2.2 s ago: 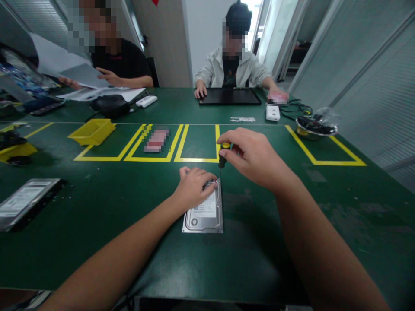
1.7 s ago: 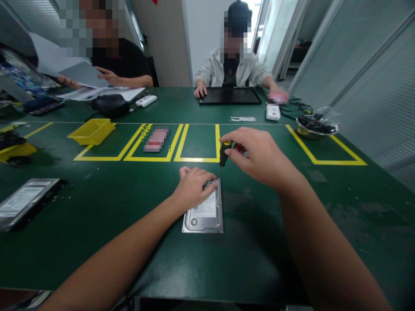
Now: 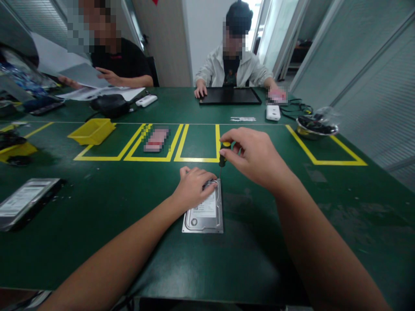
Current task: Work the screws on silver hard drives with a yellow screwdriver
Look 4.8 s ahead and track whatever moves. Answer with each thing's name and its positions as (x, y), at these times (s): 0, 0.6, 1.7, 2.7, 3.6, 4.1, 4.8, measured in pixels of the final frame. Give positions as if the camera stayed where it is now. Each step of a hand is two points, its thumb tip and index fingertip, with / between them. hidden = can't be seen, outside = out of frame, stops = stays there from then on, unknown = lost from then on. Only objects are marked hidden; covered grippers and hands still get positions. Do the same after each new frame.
right hand: (223, 151)/(221, 145) (225, 150)/(218, 146) (224, 152)/(218, 143) (216, 146)/(226, 145) (234, 149)/(217, 145) (219, 151)/(223, 145) (217, 149)/(228, 146)

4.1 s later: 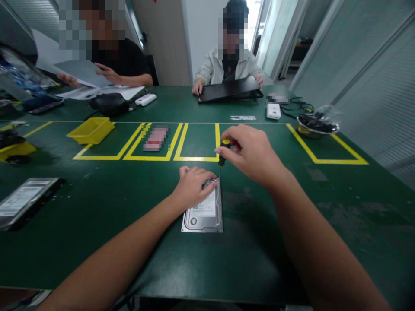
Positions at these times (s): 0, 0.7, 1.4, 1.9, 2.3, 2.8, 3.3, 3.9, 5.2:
right hand: (218, 149)/(222, 144) (216, 148)/(227, 145) (220, 150)/(223, 144) (218, 148)/(228, 144) (228, 149)/(220, 141) (229, 149)/(218, 140) (229, 150)/(217, 142) (222, 150)/(220, 145) (225, 151)/(222, 143)

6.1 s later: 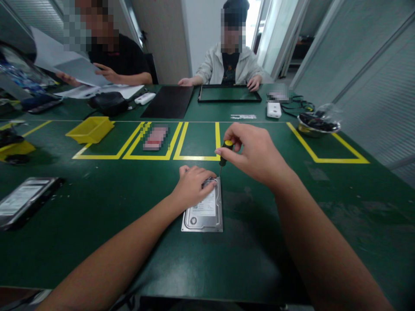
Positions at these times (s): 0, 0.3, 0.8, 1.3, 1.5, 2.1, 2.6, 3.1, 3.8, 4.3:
yellow and black screwdriver: (224, 155) (225, 156) (228, 155) (240, 148) (240, 153) (235, 161) (238, 174) (240, 183) (242, 180) (241, 187)
left hand: (216, 182)/(216, 179) (216, 182)/(216, 180) (216, 182)/(216, 180) (215, 182)/(215, 179) (207, 182)/(213, 174) (198, 196)/(199, 177) (198, 197)/(197, 182) (198, 198)/(198, 183) (200, 196)/(199, 182) (202, 194)/(199, 181)
right hand: (220, 150)/(227, 146) (220, 148)/(228, 145) (220, 154)/(225, 150) (232, 146)/(237, 139) (234, 152)/(238, 147) (236, 162)/(234, 158) (240, 178)/(238, 178) (236, 197)/(237, 194) (235, 200)/(237, 190) (212, 249)/(208, 208)

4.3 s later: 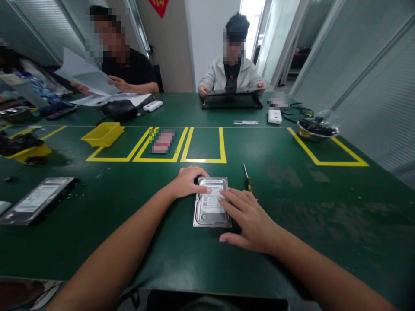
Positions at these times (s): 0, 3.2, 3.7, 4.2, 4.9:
right hand: (223, 238)/(219, 202) (351, 192)/(350, 190) (347, 187)/(345, 188) (347, 187)/(347, 188) (350, 182)/(352, 188)

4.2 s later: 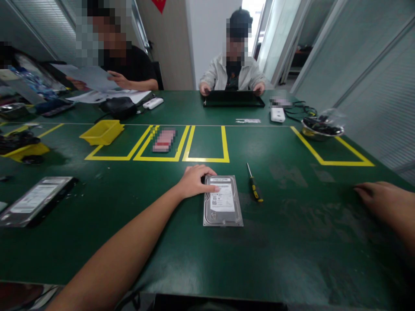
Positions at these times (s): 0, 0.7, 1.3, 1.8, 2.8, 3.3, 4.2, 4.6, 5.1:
left hand: (218, 189)/(215, 178) (219, 189)/(217, 177) (218, 190)/(218, 179) (216, 187)/(217, 179) (218, 191)/(216, 179) (207, 168)/(206, 169) (207, 184)/(207, 187) (218, 201)/(219, 193) (220, 201)/(223, 198)
right hand: (357, 187)/(356, 189) (360, 183)/(361, 189) (295, 180)/(299, 182) (221, 207)/(219, 211) (215, 218)/(214, 217) (218, 216)/(217, 219) (221, 201)/(224, 207) (224, 195)/(226, 203) (223, 196)/(225, 204)

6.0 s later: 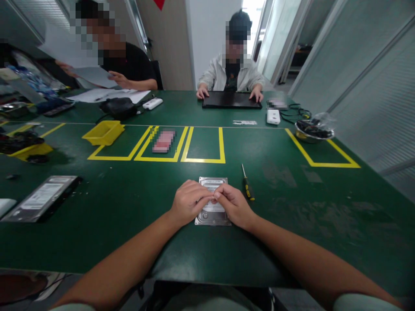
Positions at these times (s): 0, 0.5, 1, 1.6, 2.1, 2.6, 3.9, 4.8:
left hand: (211, 198)/(215, 197) (209, 195)/(213, 192) (206, 191)/(206, 191) (198, 183)/(199, 184) (198, 187)/(199, 186) (201, 185)/(202, 184) (196, 191)/(197, 191) (196, 197)/(198, 198)
right hand: (215, 194)/(215, 200) (215, 196)/(210, 196) (213, 200)/(208, 193) (200, 227)/(199, 211) (208, 213)/(204, 211) (206, 215)/(204, 213) (200, 226)/(197, 211) (200, 226)/(197, 211)

